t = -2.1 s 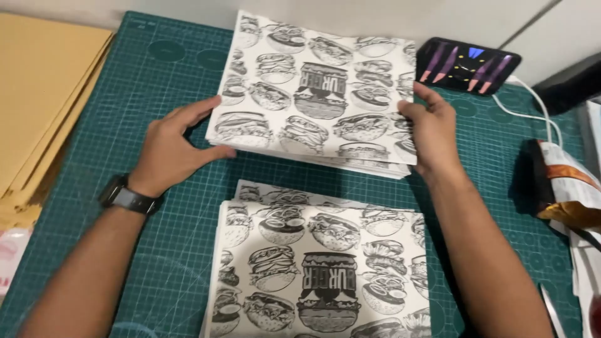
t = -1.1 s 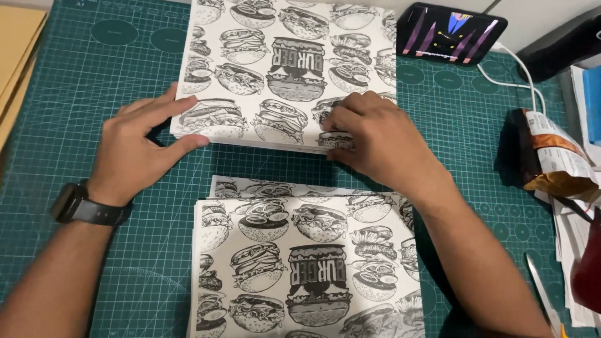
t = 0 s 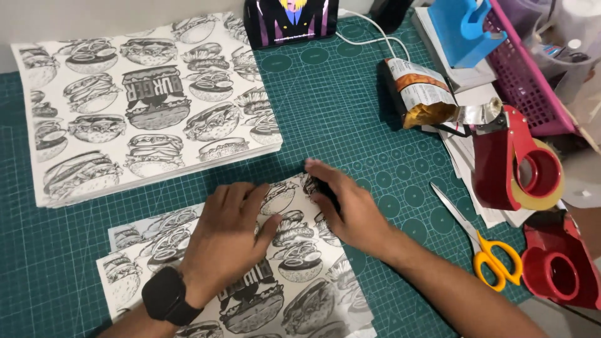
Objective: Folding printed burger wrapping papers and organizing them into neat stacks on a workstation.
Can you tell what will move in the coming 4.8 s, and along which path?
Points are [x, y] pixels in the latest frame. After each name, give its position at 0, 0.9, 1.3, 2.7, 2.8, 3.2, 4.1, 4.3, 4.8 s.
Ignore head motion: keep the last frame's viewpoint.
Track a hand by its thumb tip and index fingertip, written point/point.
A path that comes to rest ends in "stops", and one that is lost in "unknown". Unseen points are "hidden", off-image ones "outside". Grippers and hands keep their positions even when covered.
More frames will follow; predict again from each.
loose stack of burger-print papers: [239, 282] [243, 296] [240, 295] [236, 298] [235, 293] [234, 282] [215, 319] [209, 326] [235, 309]
single grayish burger-print sheet: [155, 228] [155, 228] [155, 228] [155, 228] [155, 228] [155, 228] [240, 253] [287, 218] [367, 252]
left hand: [280, 219]/[265, 188] [270, 220]/[248, 210] [269, 216]/[250, 216] [274, 221]/[266, 212] [274, 222]/[266, 213] [278, 222]/[272, 204] [306, 305]/[285, 323] [296, 316]/[299, 296] [275, 219]/[278, 203]
right hand: [314, 196]/[312, 166] [309, 209]/[296, 189] [310, 207]/[295, 183] [316, 218]/[306, 201] [316, 219]/[306, 201] [317, 218]/[303, 201] [321, 196]/[323, 169] [372, 163]/[383, 143] unknown

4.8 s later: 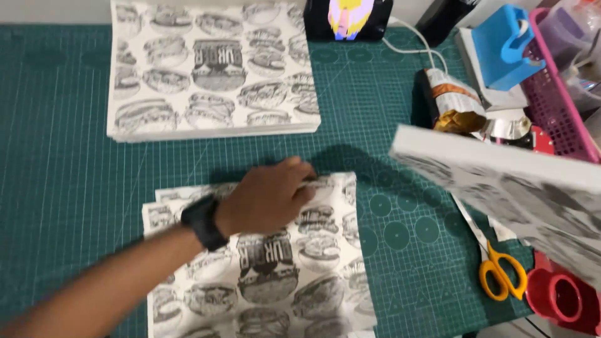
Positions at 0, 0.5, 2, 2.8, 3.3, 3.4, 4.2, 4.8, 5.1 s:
loose stack of burger-print papers: [263, 265] [260, 277] [272, 270] [277, 261] [277, 260] [278, 259] [277, 266] [274, 281] [275, 282]
single grayish burger-print sheet: [391, 237] [495, 294] hidden hidden hidden hidden hidden hidden hidden
left hand: [313, 189]/[315, 179] [306, 188]/[305, 152] [172, 212]/[175, 186] [217, 211]/[192, 212] [221, 222]/[201, 204] [220, 219]/[203, 204] [214, 211]/[208, 204] [209, 231]/[200, 229] [214, 228]/[204, 226]

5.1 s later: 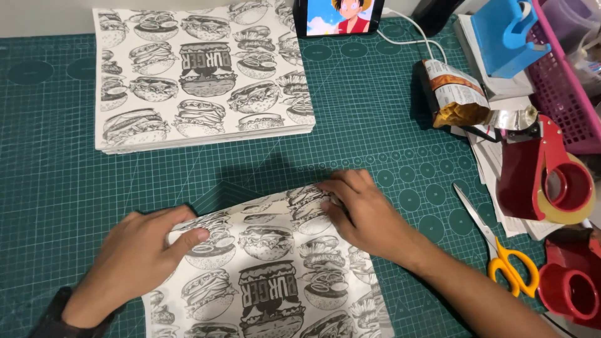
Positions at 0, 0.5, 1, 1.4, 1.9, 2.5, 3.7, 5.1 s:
loose stack of burger-print papers: [267, 286] [279, 279] [267, 279] [267, 279] [267, 277] [275, 274] [275, 245] [278, 244]
left hand: [205, 233]/[195, 231] [208, 244]/[193, 215] [199, 233]/[205, 214] [262, 230]/[257, 203] [303, 211]/[307, 190] [312, 208]/[310, 188] [308, 209]/[314, 210] [315, 208]/[317, 212]
right hand: [323, 206]/[318, 185] [380, 274]/[352, 278] unknown

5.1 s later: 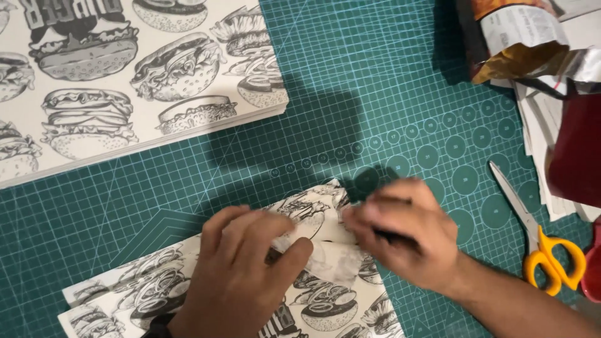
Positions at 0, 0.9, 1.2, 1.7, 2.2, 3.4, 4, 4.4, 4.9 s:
loose stack of burger-print papers: [252, 296] [253, 275] [250, 280] [251, 288] stops
left hand: [299, 236]/[302, 245] [299, 243]/[303, 241] [302, 241]/[303, 235] [305, 242]/[303, 241] [304, 240]/[304, 233] [305, 237]/[304, 241] [303, 244]/[307, 243] [307, 245]/[303, 236] [304, 242]/[303, 241]
right hand: [351, 222]/[369, 211] [344, 215]/[358, 185] [354, 234]/[372, 219] [347, 224]/[364, 199] [355, 228]/[370, 216] [345, 224]/[361, 214] [364, 231]/[377, 233] [355, 236]/[374, 238] [357, 229]/[377, 223]

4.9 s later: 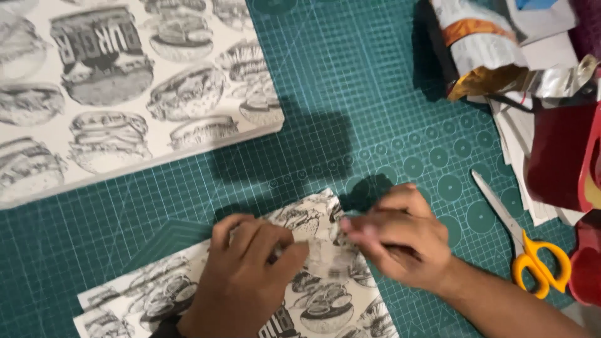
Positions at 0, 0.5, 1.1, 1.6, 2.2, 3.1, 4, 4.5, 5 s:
loose stack of burger-print papers: [249, 296] [252, 281] [248, 290] [247, 296] [245, 297] [245, 299] [248, 295] stops
left hand: [300, 250]/[300, 248] [294, 249]/[302, 247] [286, 246]/[298, 250] [290, 246]/[299, 254] [294, 247]/[299, 250] [298, 246]/[299, 245] [302, 247]/[302, 243] [295, 250]/[301, 249] [294, 245]/[301, 245]
right hand: [348, 236]/[364, 229] [347, 249]/[368, 247] [340, 226]/[350, 211] [335, 225]/[348, 206] [334, 226]/[347, 210] [335, 226]/[345, 215] [334, 224]/[346, 209] [336, 226]/[345, 212] [336, 228]/[349, 214]

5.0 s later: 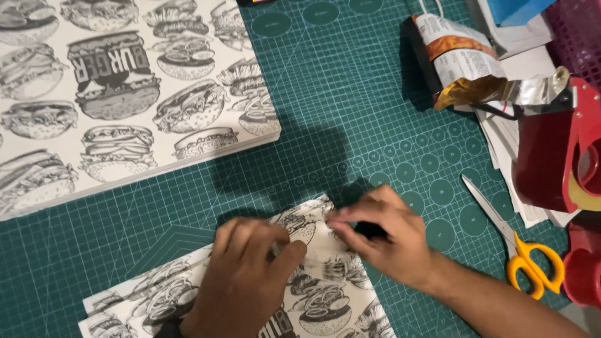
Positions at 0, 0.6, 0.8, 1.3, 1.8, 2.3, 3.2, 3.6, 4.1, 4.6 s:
right hand: [333, 230]/[344, 215] [341, 239]/[356, 232] [329, 227]/[338, 209] [328, 229]/[337, 218] [337, 233]/[345, 227] [345, 239]/[358, 231] [339, 234]/[346, 230] [332, 229]/[339, 215] [333, 229]/[343, 216] [333, 233]/[345, 220]

